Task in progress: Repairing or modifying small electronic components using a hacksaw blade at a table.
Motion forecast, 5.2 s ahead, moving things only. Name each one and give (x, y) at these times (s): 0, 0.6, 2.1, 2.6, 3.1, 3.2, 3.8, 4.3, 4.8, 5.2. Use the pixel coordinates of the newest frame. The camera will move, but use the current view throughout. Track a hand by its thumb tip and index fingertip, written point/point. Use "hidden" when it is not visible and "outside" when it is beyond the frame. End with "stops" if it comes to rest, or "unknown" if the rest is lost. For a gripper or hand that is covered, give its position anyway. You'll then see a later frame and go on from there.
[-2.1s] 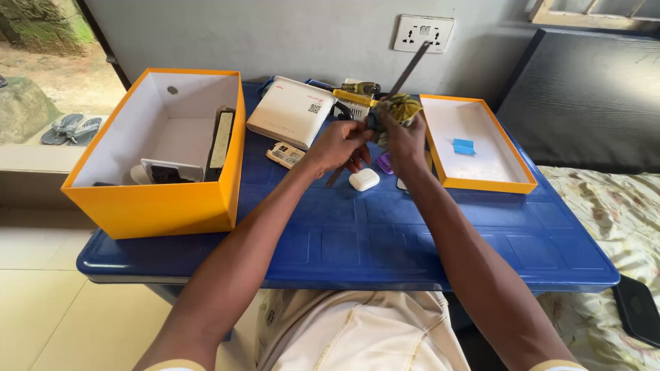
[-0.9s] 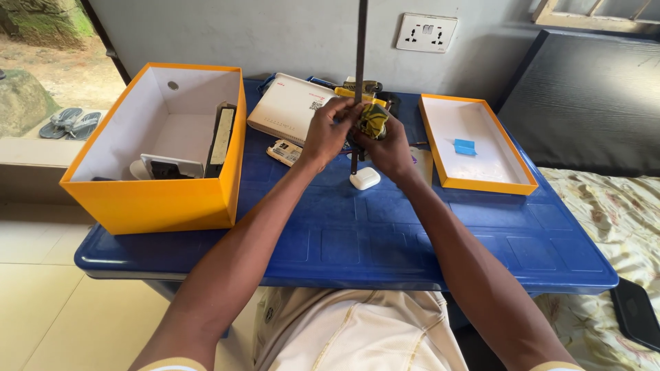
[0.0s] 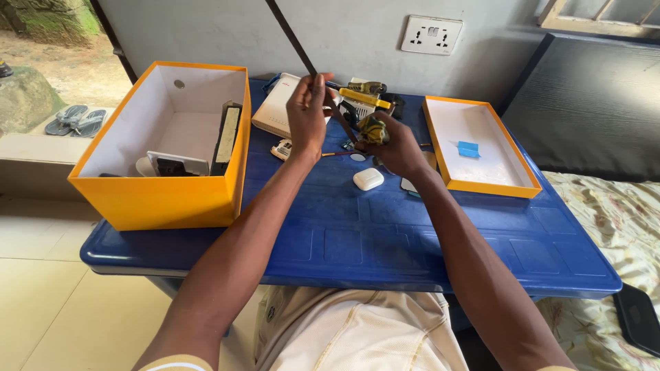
hacksaw blade: (315, 77) (390, 137) (373, 126) (392, 148) (386, 129) (399, 123) (400, 99) (385, 101) (360, 112) (322, 71)
yellow-green patterned cloth: (373, 130) (440, 105) (407, 114) (442, 107) (406, 116) (422, 110) (407, 115) (399, 114) (376, 127) (362, 142)
left hand: (322, 77)/(333, 78) (385, 148)/(383, 159) (376, 132)/(374, 141) (392, 159)/(384, 165) (385, 146)/(381, 156) (388, 156)/(381, 169) (383, 145)/(379, 156) (370, 114)/(369, 113) (363, 104)/(363, 103) (328, 75)/(330, 75)
right hand: (358, 146)/(366, 118) (432, 92)/(426, 95) (403, 101)/(396, 107) (432, 94)/(430, 99) (395, 107)/(394, 107) (410, 101)/(409, 102) (391, 109)/(392, 104) (380, 117)/(382, 113) (358, 136)/(360, 125) (344, 158)/(347, 146)

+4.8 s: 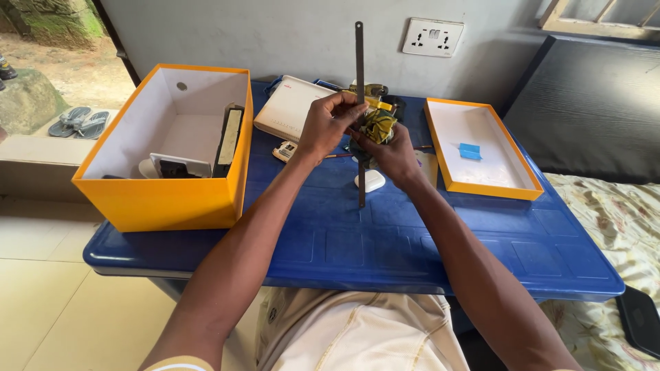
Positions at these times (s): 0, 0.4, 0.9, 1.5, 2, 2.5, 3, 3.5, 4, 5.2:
hacksaw blade: (361, 114) (323, 73) (350, 65) (328, 67) (333, 46) (217, 52) (176, 112) (132, 117) (133, 106) hidden
yellow-green patterned cloth: (376, 129) (363, 143) (378, 129) (372, 140) (370, 121) (265, 127) (203, 130) (156, 141) (148, 151) (214, 75)
left hand: (364, 106)/(364, 105) (330, 77)/(331, 77) (353, 96)/(363, 85) (339, 79)/(337, 78) (345, 67)/(341, 66) (243, 83)/(226, 62) (190, 114)/(182, 102) (146, 123)/(140, 110) (135, 124)/(137, 106) (194, 36)/(202, 48)
right hand: (359, 138)/(360, 127) (345, 159)/(348, 147) (360, 141)/(356, 125) (357, 158)/(356, 150) (346, 129)/(342, 120) (245, 144)/(249, 132) (188, 157)/(192, 143) (164, 163)/(145, 143) (154, 174)/(137, 157) (206, 88)/(201, 50)

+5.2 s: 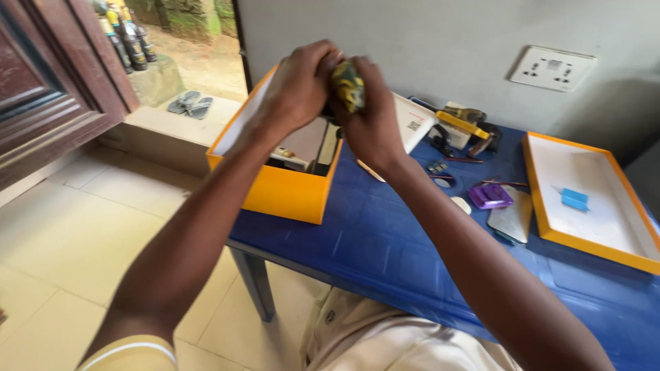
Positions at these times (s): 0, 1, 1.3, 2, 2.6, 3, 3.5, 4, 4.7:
yellow-green patterned cloth: (348, 88) (476, 150) (546, 148) (505, 156) (471, 163) (508, 155) (473, 165) (493, 160) (492, 161)
thin small brush with orange end: (438, 177) (444, 167) (445, 165) (436, 170) (455, 173) (470, 179) (459, 174) stops
left hand: (337, 51)/(337, 62) (471, 130)/(457, 146) (456, 159)/(453, 161) (445, 159)/(442, 160) (460, 161)/(468, 157) (481, 168)/(482, 174) (465, 160)/(468, 165) (476, 167)/(471, 170) (474, 167)/(473, 165)
right hand: (336, 98)/(344, 65) (465, 160)/(481, 132) (541, 147)/(552, 132) (499, 160)/(514, 143) (476, 156)/(467, 152) (507, 147)/(503, 141) (478, 158)/(470, 149) (488, 155)/(497, 145) (487, 156)/(490, 146)

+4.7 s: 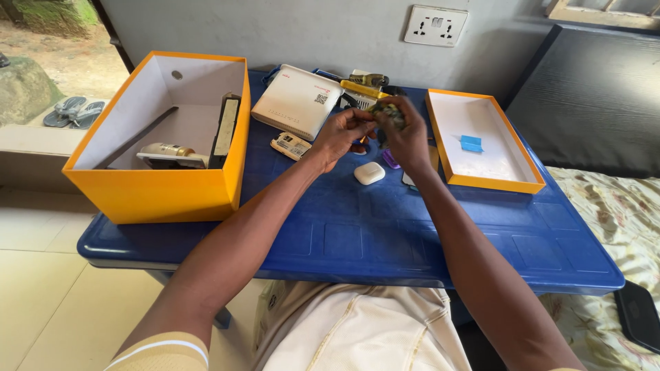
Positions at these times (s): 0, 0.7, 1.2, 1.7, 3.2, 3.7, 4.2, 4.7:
yellow-green patterned cloth: (388, 116) (385, 118) (384, 117) (394, 112) (388, 120) (388, 120) (374, 122) (397, 116)
thin small brush with orange end: (366, 134) (365, 131) (365, 132) (367, 134) (366, 121) (360, 113) (344, 102) (376, 114)
left hand: (374, 125)/(374, 123) (370, 122)/(377, 125) (370, 120)/(375, 124) (372, 124)/(381, 128) (372, 125)/(374, 126) (360, 112)/(362, 116) (341, 95)/(350, 103) (373, 119)/(374, 120)
right hand: (382, 112)/(383, 101) (378, 117)/(380, 104) (380, 114)/(381, 103) (386, 105)/(389, 94) (376, 117)/(377, 106) (379, 118)/(384, 110) (365, 122)/(368, 108) (392, 107)/(398, 103)

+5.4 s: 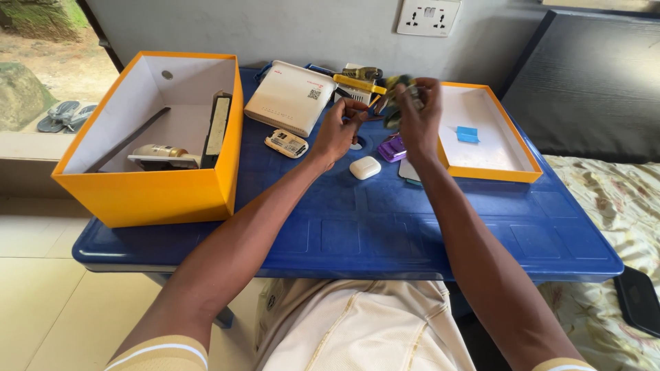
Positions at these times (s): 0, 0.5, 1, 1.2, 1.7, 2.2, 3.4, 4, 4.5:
yellow-green patterned cloth: (402, 98) (397, 103) (376, 109) (402, 106) (381, 108) (408, 99) (412, 101) (418, 103) (399, 112)
thin small brush with orange end: (369, 105) (369, 109) (357, 108) (370, 108) (356, 108) (349, 104) (385, 119) (385, 102) (391, 109)
left hand: (366, 113)/(365, 111) (365, 112)/(367, 114) (360, 111)/(364, 108) (364, 111)/(369, 112) (354, 105)/(360, 107) (350, 101)/(360, 107) (376, 126)/(378, 125) (368, 117)/(371, 117) (376, 126)/(379, 126)
right hand: (404, 86)/(414, 84) (389, 94)/(395, 89) (366, 108)/(373, 101) (394, 94)/(398, 92) (373, 103)/(381, 95) (405, 86)/(409, 84) (406, 91)/(427, 82) (431, 79)/(429, 85) (407, 87)/(395, 96)

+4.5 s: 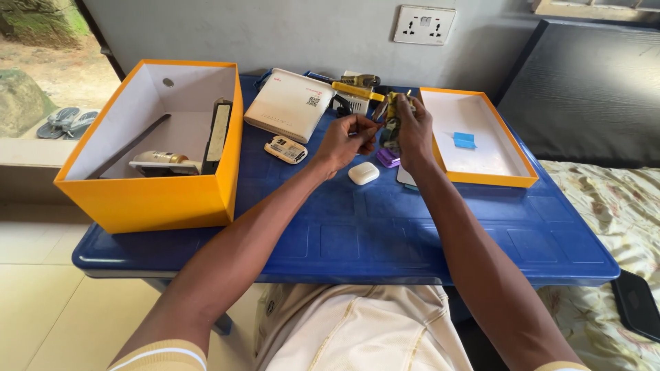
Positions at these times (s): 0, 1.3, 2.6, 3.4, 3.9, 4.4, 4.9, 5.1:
yellow-green patterned cloth: (396, 116) (301, 144) (380, 107) (419, 141) (409, 135) (412, 128) (393, 128) (406, 120)
thin small brush with orange end: (389, 114) (186, 117) hidden hidden hidden hidden hidden hidden
thin dark red small brush: (370, 123) (370, 123) hidden (395, 131) (397, 120) (393, 127) (378, 119) (376, 121)
left hand: (374, 131)/(377, 131) (185, 126)/(192, 116) (365, 123)/(362, 123) (384, 132)/(384, 129) (383, 135)/(384, 129) (386, 138)/(388, 131) (378, 127)/(380, 132) (376, 128)/(378, 129)
right hand: (404, 92)/(392, 102) (289, 130)/(285, 117) (372, 102)/(374, 94) (414, 129)/(419, 121) (403, 119)/(410, 118) (406, 111)/(409, 114) (386, 112)/(385, 113) (405, 96)/(408, 98)

